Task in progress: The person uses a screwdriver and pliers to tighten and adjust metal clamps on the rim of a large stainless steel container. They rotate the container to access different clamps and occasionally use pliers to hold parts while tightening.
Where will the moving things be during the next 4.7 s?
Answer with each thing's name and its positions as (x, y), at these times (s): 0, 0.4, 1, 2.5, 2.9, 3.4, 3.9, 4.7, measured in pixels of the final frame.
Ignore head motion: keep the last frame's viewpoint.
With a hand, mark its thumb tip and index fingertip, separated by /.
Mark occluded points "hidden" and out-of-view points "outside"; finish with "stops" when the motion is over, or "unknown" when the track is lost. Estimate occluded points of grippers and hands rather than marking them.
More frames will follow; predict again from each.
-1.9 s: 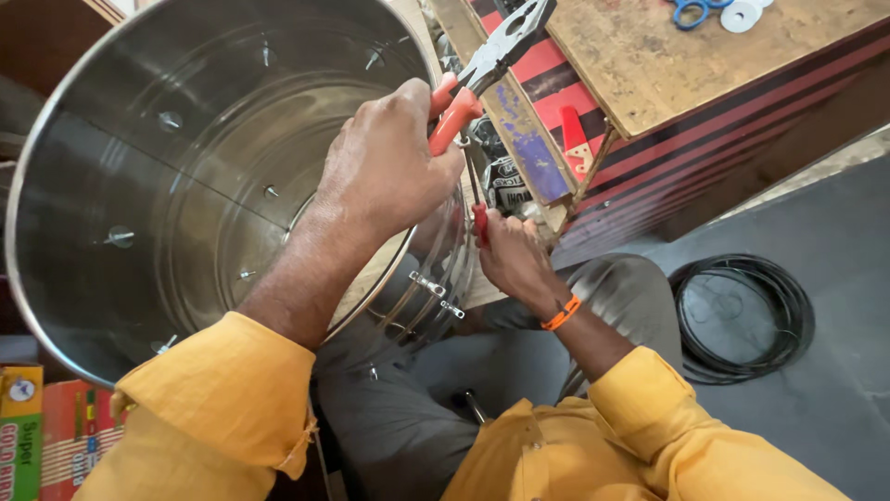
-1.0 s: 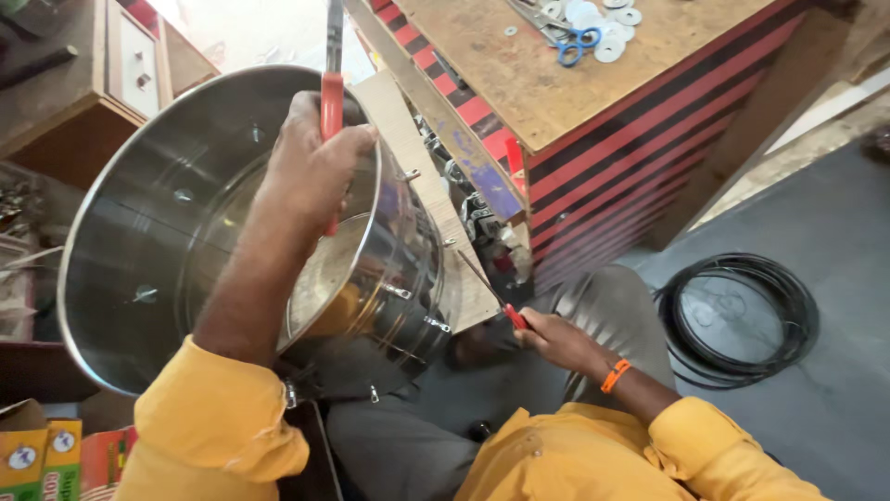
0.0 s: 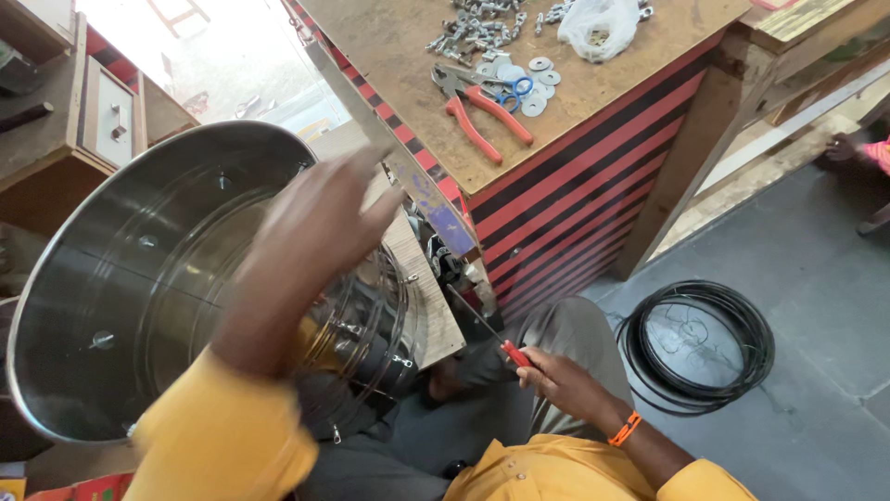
large stainless steel cylindrical container: (202, 285) (212, 300) (170, 332) (202, 313) (204, 311) (204, 309) (201, 310) (179, 304)
red-handled screwdriver: (499, 338) (488, 344) (473, 263) hidden (390, 301) (332, 271) (346, 288) (366, 312)
left hand: (392, 195)/(379, 152) (226, 437)/(184, 422) (300, 323)/(269, 360) (331, 259)/(338, 248) (328, 260)/(332, 253) (331, 259)/(336, 253) (326, 257)/(332, 250) (328, 250)/(336, 247)
right hand: (520, 371)/(516, 364) (513, 351)/(507, 336) (468, 267)/(474, 254) unknown

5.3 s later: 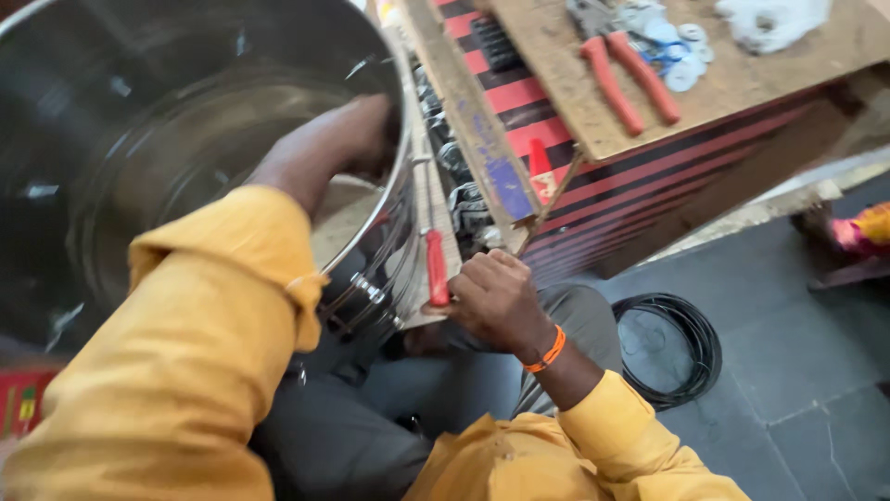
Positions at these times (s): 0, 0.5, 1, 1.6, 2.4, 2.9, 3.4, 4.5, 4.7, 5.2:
large stainless steel cylindrical container: (202, 160) (239, 141) (226, 156) (207, 164) (206, 170) (199, 201) (217, 182) (198, 184) (199, 178) (202, 169)
red-handled screwdriver: (432, 244) (431, 121) (408, 66) (428, 91) (422, 153) (424, 162) (418, 202) (431, 237) (443, 248) (445, 270)
left hand: (395, 162)/(394, 147) (414, 161)/(397, 142) (400, 156)/(383, 149) (420, 68)/(389, 103) (411, 102)/(405, 126) (409, 97)/(407, 133) (408, 82)/(406, 126) (410, 78)/(411, 112) (424, 63)/(409, 101) (412, 59)/(398, 68)
right hand: (430, 306)/(457, 291) (398, 139)/(422, 96) outside/(397, 32) (425, 38)/(414, 9) (403, 141)/(405, 113) (419, 163)/(410, 133) (413, 218)/(419, 217) (412, 299)/(435, 293) (419, 269)/(451, 260) (414, 255)/(430, 248)

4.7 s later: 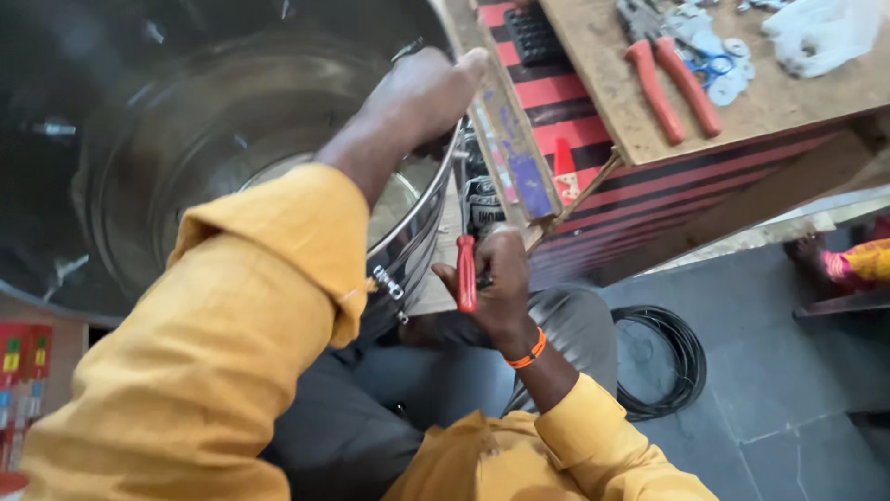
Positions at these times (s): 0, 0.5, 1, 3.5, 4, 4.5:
large stainless steel cylindrical container: (222, 146) (227, 137) (203, 131) (206, 208) (219, 237) (234, 236)
red-handled screwdriver: (466, 248) (473, 273) (491, 210) hidden hidden hidden
left hand: (473, 53)/(448, 91) (460, 47)/(441, 55) (460, 33)/(442, 48) (421, 220)/(403, 220) (260, 329)/(185, 290) (373, 206)/(305, 237)
right hand: (437, 266)/(473, 261) (441, 254)/(461, 248) (435, 178)/(473, 179) unknown

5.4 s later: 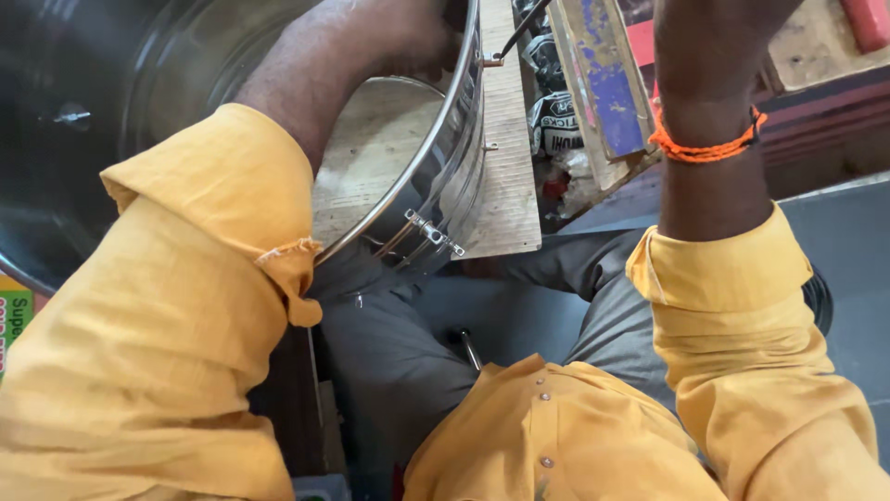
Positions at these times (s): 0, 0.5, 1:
red-handled screwdriver: (526, 25) (515, 39) (505, 52)

